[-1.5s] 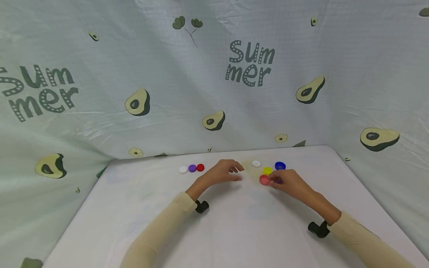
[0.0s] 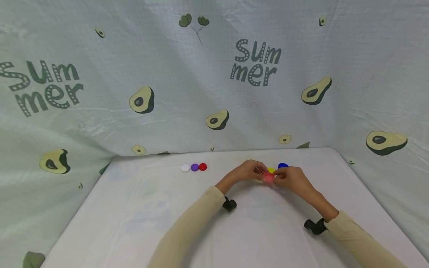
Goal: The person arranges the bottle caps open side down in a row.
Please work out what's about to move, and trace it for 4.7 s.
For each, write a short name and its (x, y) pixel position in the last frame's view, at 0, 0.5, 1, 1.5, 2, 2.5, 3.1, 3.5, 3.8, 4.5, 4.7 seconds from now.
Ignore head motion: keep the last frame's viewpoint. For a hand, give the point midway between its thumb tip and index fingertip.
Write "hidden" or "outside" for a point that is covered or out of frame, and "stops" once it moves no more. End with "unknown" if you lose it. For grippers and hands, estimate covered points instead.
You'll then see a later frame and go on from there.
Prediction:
pink bottle cap: (268, 178) (262, 169) (256, 170) (246, 169) (239, 167) (232, 167) (224, 165) (224, 167) (224, 166) (219, 163) (216, 160)
left hand: (262, 177) (258, 169) (251, 170) (241, 169) (233, 167) (227, 169) (220, 168) (220, 169) (216, 163) (214, 165) (212, 163)
right hand: (270, 180) (263, 172) (257, 172) (248, 172) (240, 169) (233, 166) (226, 166) (225, 168) (224, 168) (219, 165) (216, 162)

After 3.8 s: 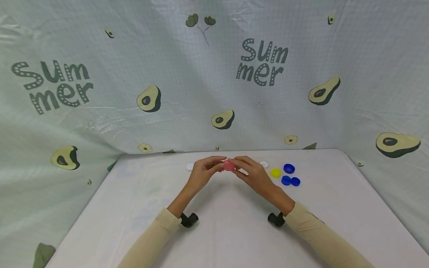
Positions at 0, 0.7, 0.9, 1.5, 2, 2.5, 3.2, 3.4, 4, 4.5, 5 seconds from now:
pink bottle cap: (229, 165) (224, 162) (221, 160) (216, 158) (217, 160) (215, 163) stops
left hand: (221, 162) (219, 164) (217, 162) (213, 160) (213, 162) (212, 164) (213, 167) (212, 167) (213, 164) (239, 162) (257, 162)
right hand: (228, 167) (224, 164) (221, 162) (215, 159) (215, 161) (213, 164) (215, 167) (215, 167) (222, 163) (251, 158) (265, 161)

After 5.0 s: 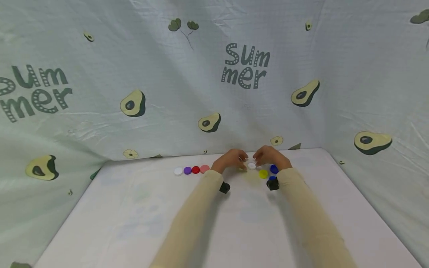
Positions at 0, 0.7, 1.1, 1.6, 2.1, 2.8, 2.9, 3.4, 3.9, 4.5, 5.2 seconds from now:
white bottle cap: (251, 166) (252, 166) (252, 165) (248, 161) (239, 166) (225, 172) (221, 171) (204, 167) (192, 166) (182, 166) (174, 171)
left hand: (245, 163) (248, 165) (249, 165) (245, 162) (237, 167) (222, 174) (219, 173) (202, 167) (189, 167) (174, 163) (170, 169)
right hand: (252, 162) (251, 167) (252, 166) (246, 164) (238, 168) (224, 174) (220, 173) (203, 168) (192, 166) (183, 164) (174, 172)

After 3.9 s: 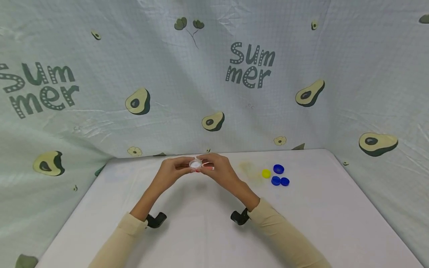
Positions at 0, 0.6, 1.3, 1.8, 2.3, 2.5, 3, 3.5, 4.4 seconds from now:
white bottle cap: (196, 165) (185, 164) (178, 169) (177, 172) (181, 171) (181, 175) (180, 175) (176, 176) (178, 179)
left hand: (192, 165) (178, 161) (173, 168) (174, 173) (176, 173) (177, 176) (176, 176) (173, 176) (174, 180)
right hand: (195, 164) (187, 163) (178, 170) (177, 173) (179, 174) (181, 176) (180, 176) (176, 176) (177, 180)

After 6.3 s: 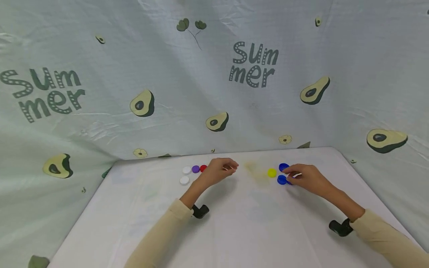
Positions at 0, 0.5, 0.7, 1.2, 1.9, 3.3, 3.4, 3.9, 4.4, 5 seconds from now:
small dark blue bottle cap: (291, 180) (291, 180) (291, 180) (291, 180) (292, 173) (256, 174) (254, 175) (245, 175) (237, 176) (228, 175)
left hand: (234, 169) (277, 176) (284, 177) (288, 179) (288, 174) (252, 176) (250, 176) (241, 176) (232, 177) (224, 175)
right hand: (282, 177) (292, 181) (292, 181) (290, 181) (291, 174) (255, 177) (253, 177) (243, 177) (235, 177) (227, 176)

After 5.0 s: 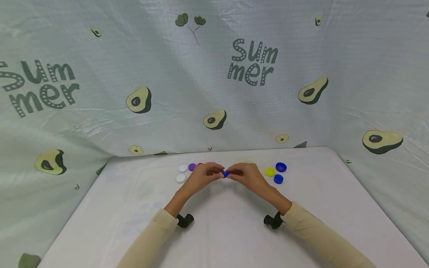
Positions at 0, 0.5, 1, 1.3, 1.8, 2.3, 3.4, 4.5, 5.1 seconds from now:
small dark blue bottle cap: (225, 173) (218, 173) (210, 175) (203, 173) (194, 172) (192, 174) (190, 174) (191, 179) (191, 179)
left hand: (221, 173) (216, 174) (208, 178) (202, 176) (192, 173) (189, 175) (189, 176) (199, 173) (240, 171)
right hand: (224, 175) (218, 172) (209, 176) (202, 174) (194, 173) (192, 176) (190, 176) (218, 167) (273, 170)

